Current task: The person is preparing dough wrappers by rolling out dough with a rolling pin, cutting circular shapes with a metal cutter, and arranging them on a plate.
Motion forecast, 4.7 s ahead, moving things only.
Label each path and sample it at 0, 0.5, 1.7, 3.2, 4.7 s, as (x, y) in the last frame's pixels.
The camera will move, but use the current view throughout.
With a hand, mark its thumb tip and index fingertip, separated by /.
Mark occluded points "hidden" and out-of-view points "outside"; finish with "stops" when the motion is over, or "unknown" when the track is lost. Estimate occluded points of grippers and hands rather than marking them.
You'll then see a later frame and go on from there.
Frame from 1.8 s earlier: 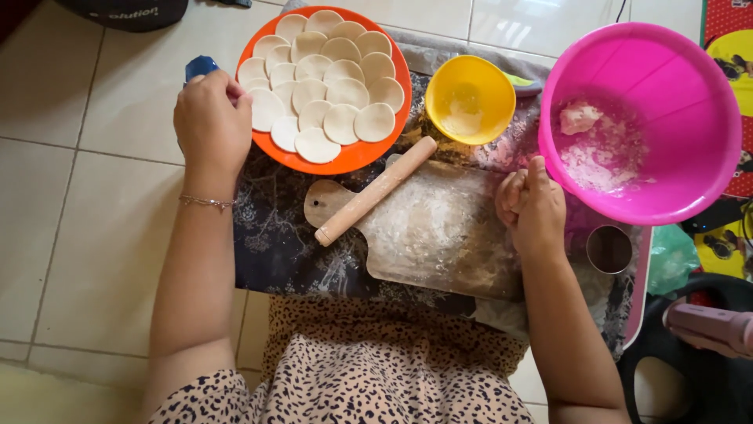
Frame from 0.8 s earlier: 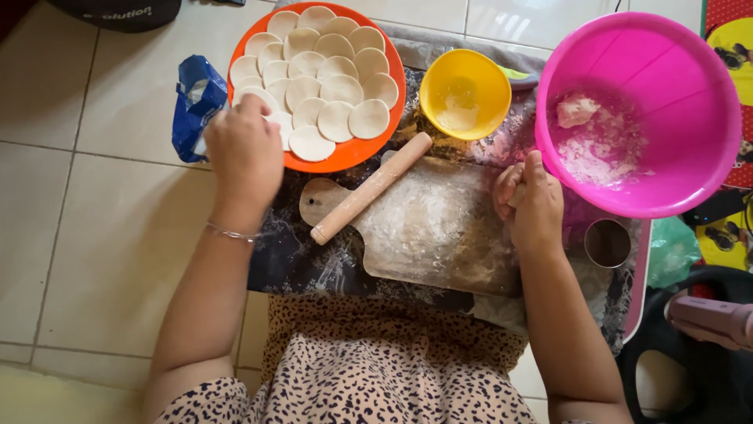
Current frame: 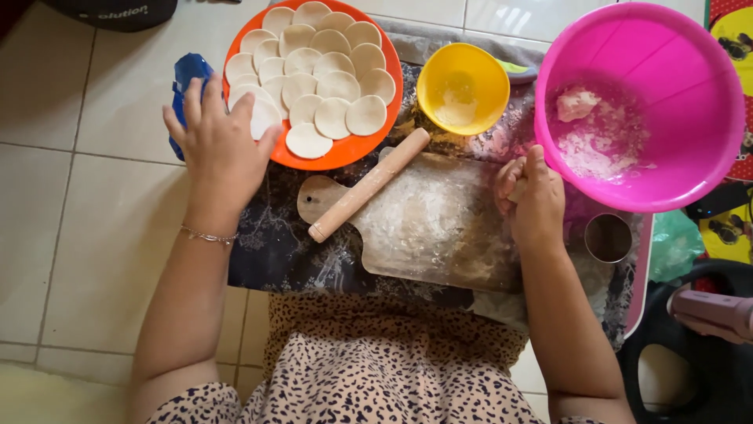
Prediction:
round dough wrapper: (308, 140) (313, 142) (272, 129) (290, 145) (289, 146)
left hand: (278, 126)/(248, 96) (314, 142)/(287, 132) (282, 132)/(260, 107) (280, 149)/(260, 141) (276, 76)/(272, 81)
right hand: (539, 146)/(514, 189) (515, 159)/(501, 172) (551, 147)/(538, 195) (540, 141)/(514, 179) (537, 142)/(518, 177)

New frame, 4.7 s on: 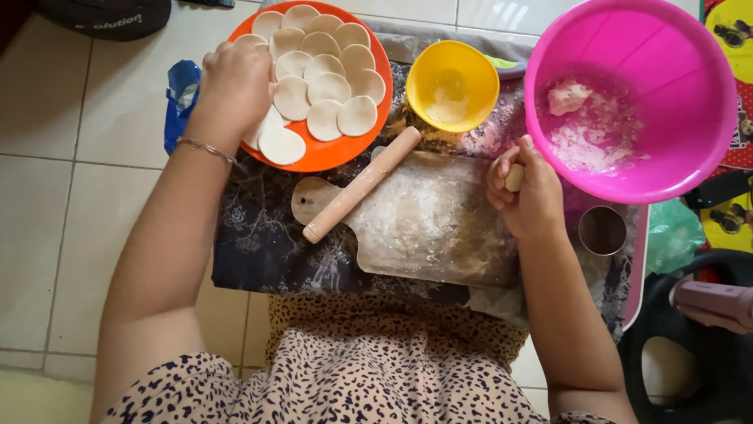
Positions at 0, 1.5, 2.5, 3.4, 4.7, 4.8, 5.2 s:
small dough ball: (514, 178) (514, 178) (515, 179) (493, 181) stops
left hand: (267, 78)/(263, 83) (247, 43)/(246, 45) (291, 59)/(275, 39) (314, 40)/(311, 31) (323, 21)/(318, 22) (322, 20)/(319, 23) (317, 18)/(313, 24)
right hand: (528, 136)/(510, 172) (528, 137)/(510, 172) (529, 140)/(511, 174) (497, 164)/(483, 164) stops

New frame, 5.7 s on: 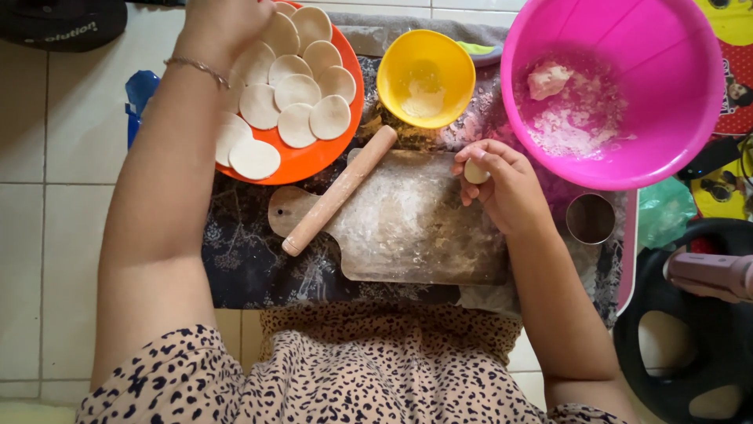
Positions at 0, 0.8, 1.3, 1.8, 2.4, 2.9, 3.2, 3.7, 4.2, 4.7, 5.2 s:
round dough wrapper: (329, 117) (329, 117) (329, 117) (329, 117) (329, 117) (329, 117) (332, 115) (325, 125) (332, 82) stops
round dough wrapper: (338, 84) (338, 84) (338, 84) (340, 91) (331, 60) (332, 52) stops
left hand: (276, 1)/(266, 2) (316, 44)/(313, 46) (310, 21)/(297, 2) (332, 73)/(331, 74) (322, 39)/(323, 22) (328, 46)/(321, 33) (331, 116)/(318, 104) (316, 111)/(316, 100) (324, 60)/(316, 56) (282, 82)/(270, 71) (284, 66)/(273, 63)

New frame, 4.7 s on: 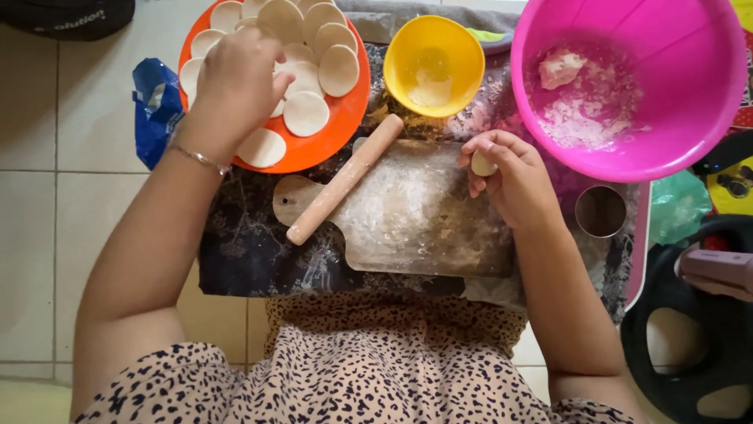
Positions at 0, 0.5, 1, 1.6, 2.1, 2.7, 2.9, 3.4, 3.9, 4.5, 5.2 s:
round dough wrapper: (306, 113) (306, 113) (306, 113) (306, 113) (306, 113) (306, 113) (306, 113) (306, 113) (306, 113) (306, 113) (295, 84)
round dough wrapper: (301, 79) (301, 79) (301, 79) (301, 79) (301, 79) (301, 79) (301, 79) (301, 79) (258, 100) (254, 99) (247, 99)
round dough wrapper: (269, 101) (269, 101) (269, 101) (269, 101) (270, 97) (262, 68) (257, 63) stops
left hand: (287, 74)/(274, 63) (289, 57)/(277, 55) (275, 49)/(273, 53) (273, 30)/(260, 32) (260, 86)/(252, 69) (247, 42)/(239, 44) (254, 35)/(248, 15) (296, 74)/(289, 65) (230, 93)/(229, 91) (280, 110)/(256, 91) (283, 63)/(288, 51)

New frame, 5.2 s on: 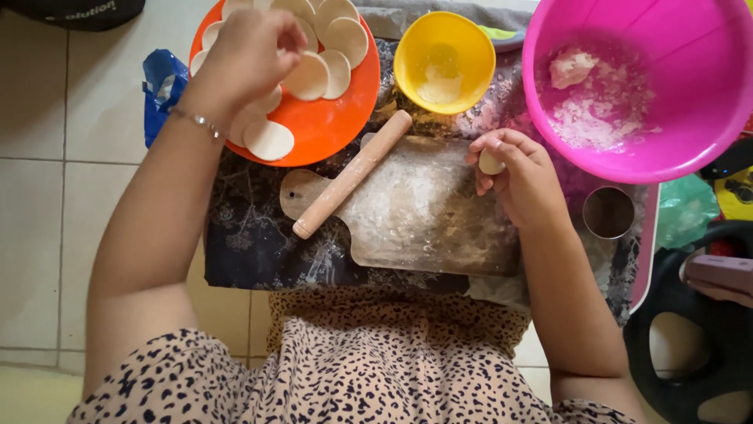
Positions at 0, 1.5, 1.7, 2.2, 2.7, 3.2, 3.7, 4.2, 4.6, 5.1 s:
round dough wrapper: (335, 74) (337, 72) (342, 71) (350, 61) (347, 50) (360, 59) (349, 66) stops
round dough wrapper: (306, 75) (312, 40) stops
left hand: (292, 57)/(298, 46) (318, 75)/(297, 67) (323, 75)/(301, 69) (332, 78)/(324, 78) (346, 66)/(340, 71) (353, 54)/(356, 48) (349, 29)/(358, 21) (350, 24)/(346, 28) (348, 22)/(341, 25) (352, 16)/(347, 18)

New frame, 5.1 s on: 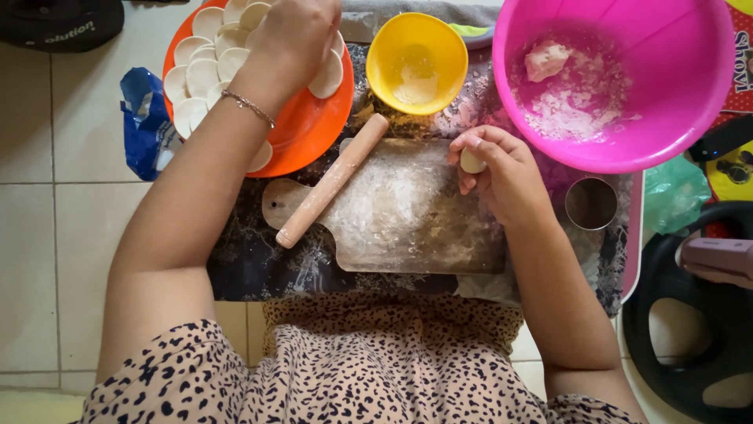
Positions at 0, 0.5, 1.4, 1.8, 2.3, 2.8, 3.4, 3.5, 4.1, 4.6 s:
left hand: (332, 24)/(327, 26) (332, 55)/(333, 56) (335, 48)/(331, 42) (337, 70)/(327, 64) (245, 42)/(245, 21) (116, 139)/(128, 134) (198, 48)/(194, 63) (198, 45)/(197, 59) (207, 34)/(188, 50) (195, 39)/(186, 48)
right hand: (474, 138)/(461, 145) (475, 139)/(461, 146) (470, 138)/(459, 146) (479, 134)/(484, 164) (461, 153)/(447, 144) (494, 121)/(479, 177) (494, 113)/(485, 158) (501, 111)/(491, 157) (495, 113)/(486, 155) (496, 113)/(486, 151)

